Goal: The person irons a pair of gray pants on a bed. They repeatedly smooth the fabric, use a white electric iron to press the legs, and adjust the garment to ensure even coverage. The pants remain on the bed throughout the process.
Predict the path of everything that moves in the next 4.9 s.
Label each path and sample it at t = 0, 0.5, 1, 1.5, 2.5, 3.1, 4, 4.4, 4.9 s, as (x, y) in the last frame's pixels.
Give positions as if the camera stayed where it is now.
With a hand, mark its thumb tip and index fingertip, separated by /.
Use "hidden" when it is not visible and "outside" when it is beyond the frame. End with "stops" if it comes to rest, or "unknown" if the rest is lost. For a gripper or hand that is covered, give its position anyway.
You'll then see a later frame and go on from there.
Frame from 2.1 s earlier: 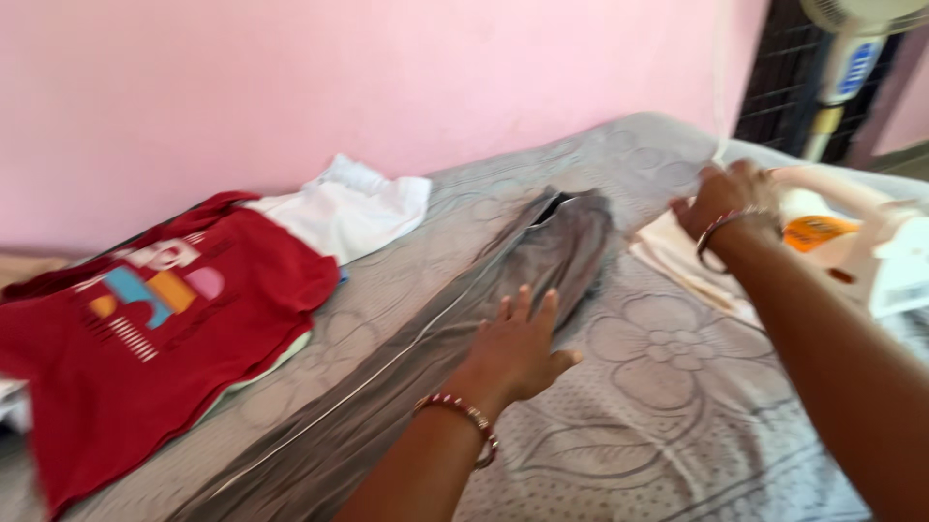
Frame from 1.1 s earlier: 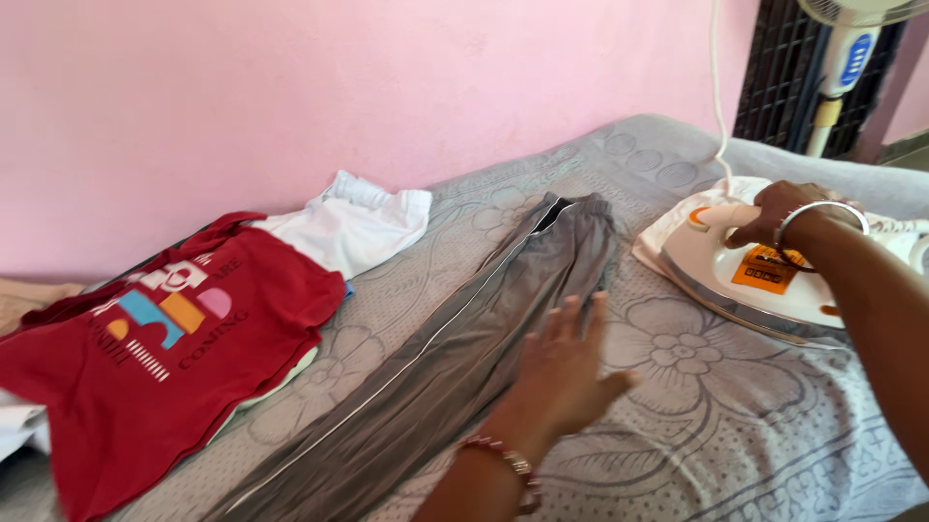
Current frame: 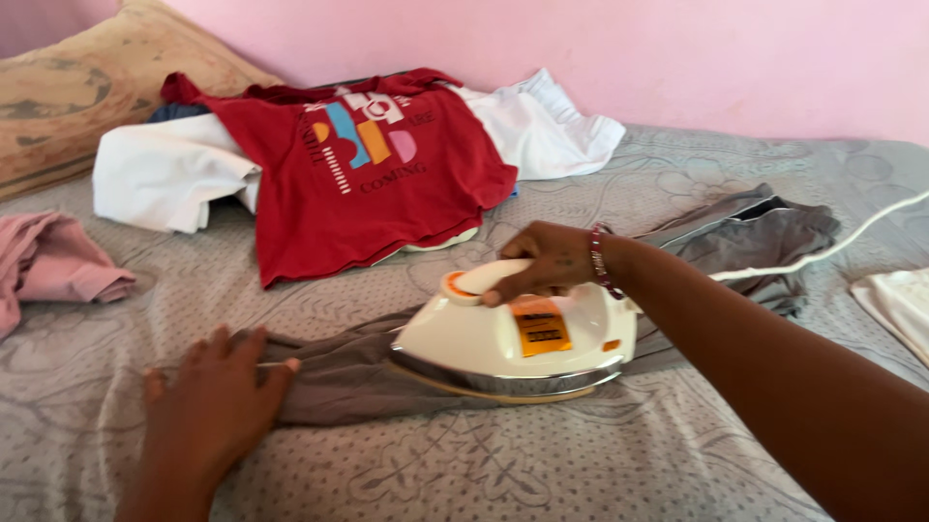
white electric iron: (520, 334) (309, 335) (341, 352) (308, 339) (528, 352) (491, 313) (628, 301) (702, 301) (808, 320)
left hand: (291, 364)/(257, 327) (142, 372)/(108, 327) (127, 385)/(57, 335) (15, 460)/outside (350, 363)/(337, 359) (350, 382)/(322, 345) (543, 360)/(488, 305) (542, 364)/(484, 309) (615, 341)/(553, 289)
right hand: (487, 305)/(528, 294) (248, 295)/(320, 293) (310, 290)/(384, 295) (239, 270)/(322, 289) (477, 301)/(525, 315) (436, 254)/(492, 270) (578, 238)/(627, 255) (655, 233)/(694, 259) (772, 267)/(810, 280)

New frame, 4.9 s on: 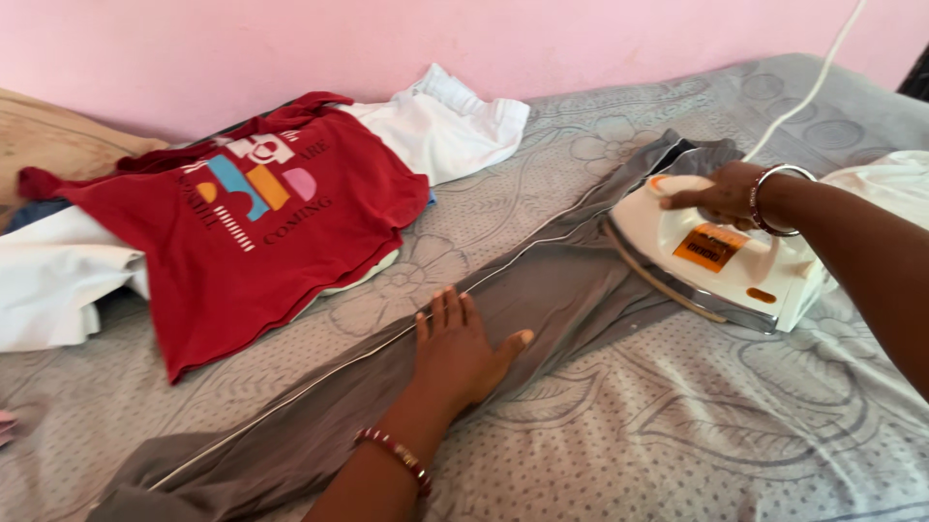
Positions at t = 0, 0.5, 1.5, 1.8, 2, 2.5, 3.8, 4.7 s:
white electric iron: (714, 255) (663, 232) (720, 263) (654, 246) (618, 228) (618, 285) (697, 269) (709, 179)
left hand: (527, 333)/(461, 293) (593, 299)/(534, 260) (594, 327)/(520, 269) (560, 341)/(497, 276) (553, 355)/(487, 281) (527, 358)/(458, 280) (523, 230)/(496, 227) (632, 259)/(584, 230)
right hand: (671, 211)/(710, 213) (621, 191)/(671, 196) (671, 227)/(717, 236) (608, 213)/(650, 221) (571, 192)/(614, 198) (563, 253)/(604, 256) (649, 233)/(699, 236) (677, 138)/(727, 153)

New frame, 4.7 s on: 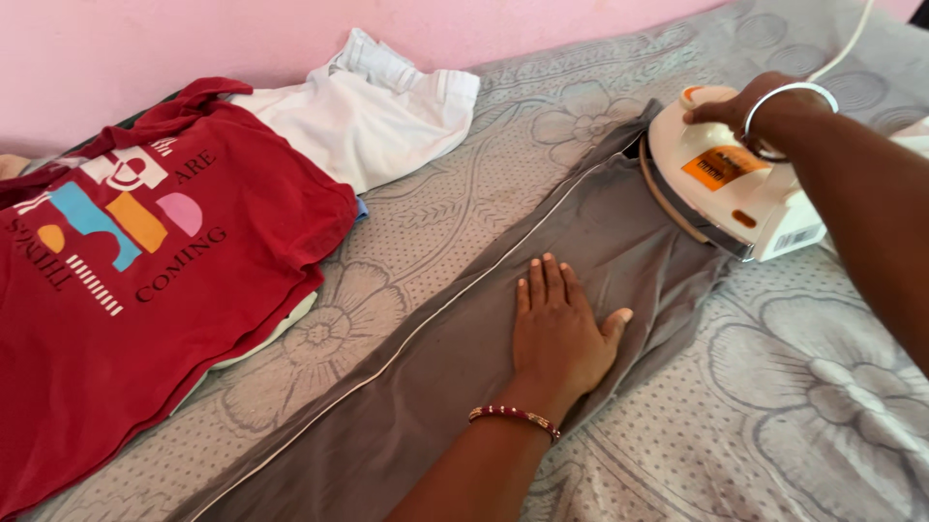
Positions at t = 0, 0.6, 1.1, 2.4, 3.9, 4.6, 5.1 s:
white electric iron: (726, 177) (741, 195) (743, 194) (828, 276) (605, 225) outside outside
gray pants with white piping: (457, 355) (457, 355) (457, 355) (568, 339) (495, 355) stops
left hand: (624, 309)/(558, 263) (621, 309)/(557, 261) (617, 308)/(554, 262) (586, 209)/(591, 189) (483, 241)/(478, 227) (616, 240)/(581, 214) (723, 277)/(659, 234)
right hand: (683, 122)/(750, 139) (697, 139)/(753, 155) (705, 136)/(755, 152) (758, 212)/(823, 236) (542, 181)/(596, 187) outside outside

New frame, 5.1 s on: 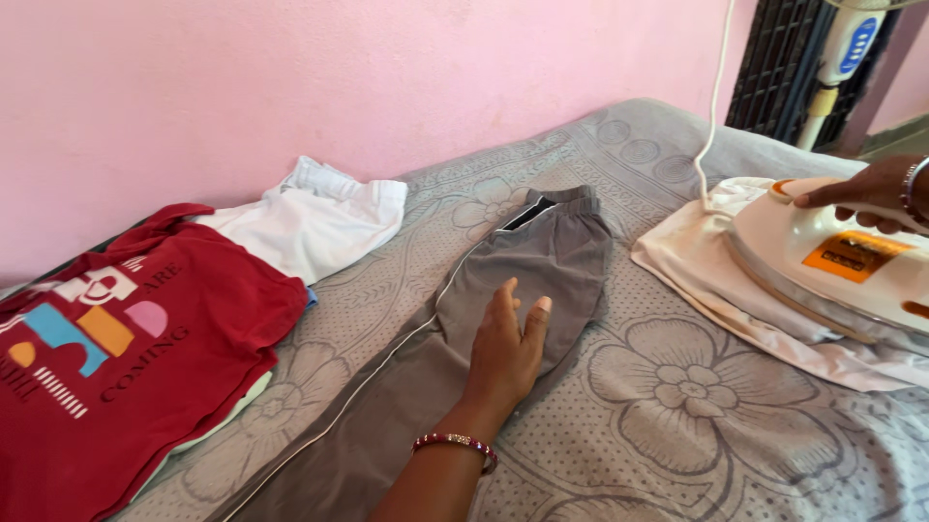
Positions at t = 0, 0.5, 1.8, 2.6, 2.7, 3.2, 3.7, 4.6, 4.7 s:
white electric iron: (842, 261) (761, 267) stops
gray pants with white piping: (414, 391) (414, 391) (212, 426) (367, 375) (356, 385) (354, 400) (378, 399) (375, 396) (377, 406)
left hand: (545, 303)/(510, 280) (524, 454)/(480, 385) outside outside outside outside outside outside outside
right hand: (795, 204)/(847, 218) (698, 195)/(721, 178) (552, 188)/(558, 193) (567, 93)/(578, 102) (540, 102)/(554, 108) (499, 198)/(520, 190) (582, 278)/(577, 270) (549, 316)/(554, 300) (539, 307)/(549, 286)

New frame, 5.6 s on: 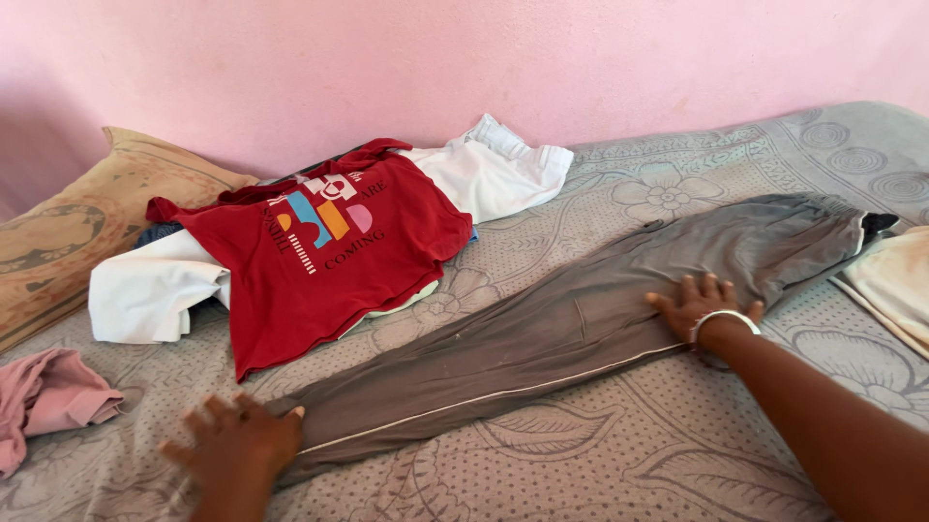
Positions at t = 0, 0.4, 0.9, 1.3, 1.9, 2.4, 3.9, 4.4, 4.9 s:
white electric iron: hidden outside outside outside (782, 330) (521, 349) (343, 428) (410, 376) (521, 333)
left hand: (312, 404)/(253, 382) (481, 378)/(430, 347) (662, 382)/(614, 332) (655, 388)/(613, 339) (503, 375)/(475, 354) (336, 448)/(286, 410) (169, 363)/(205, 355) (306, 384)/(291, 376) (379, 414)/(343, 387)
right hand: (645, 300)/(672, 276) (683, 303)/(714, 282) outside outside (783, 299)/(793, 272) (538, 323)/(534, 299) (364, 409)/(375, 384) (392, 340)/(441, 316) (491, 299)/(534, 277)

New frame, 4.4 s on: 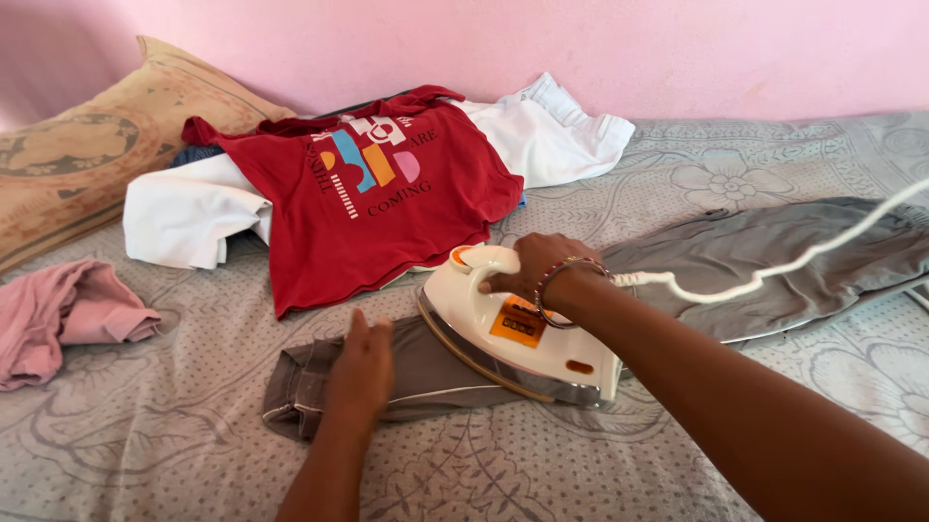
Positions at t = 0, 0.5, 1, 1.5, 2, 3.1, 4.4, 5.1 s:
white electric iron: (515, 328) (622, 303) (820, 298) (825, 307) (775, 250) (866, 307) (850, 242) (809, 267)
left hand: (385, 322)/(361, 312) (453, 362)/(413, 331) (481, 346)/(433, 322) (666, 330)/(626, 292) (709, 321)/(649, 277) (723, 327)/(683, 284) (718, 321)/(683, 280) (709, 318)/(676, 279)
right hand: (481, 291)/(527, 275) (577, 266)/(620, 251) (762, 251)/(819, 259) (771, 276)/(803, 270) (725, 220)/(779, 222) (838, 237)/(855, 271) (847, 174)/(841, 194) (791, 197)/(787, 229)

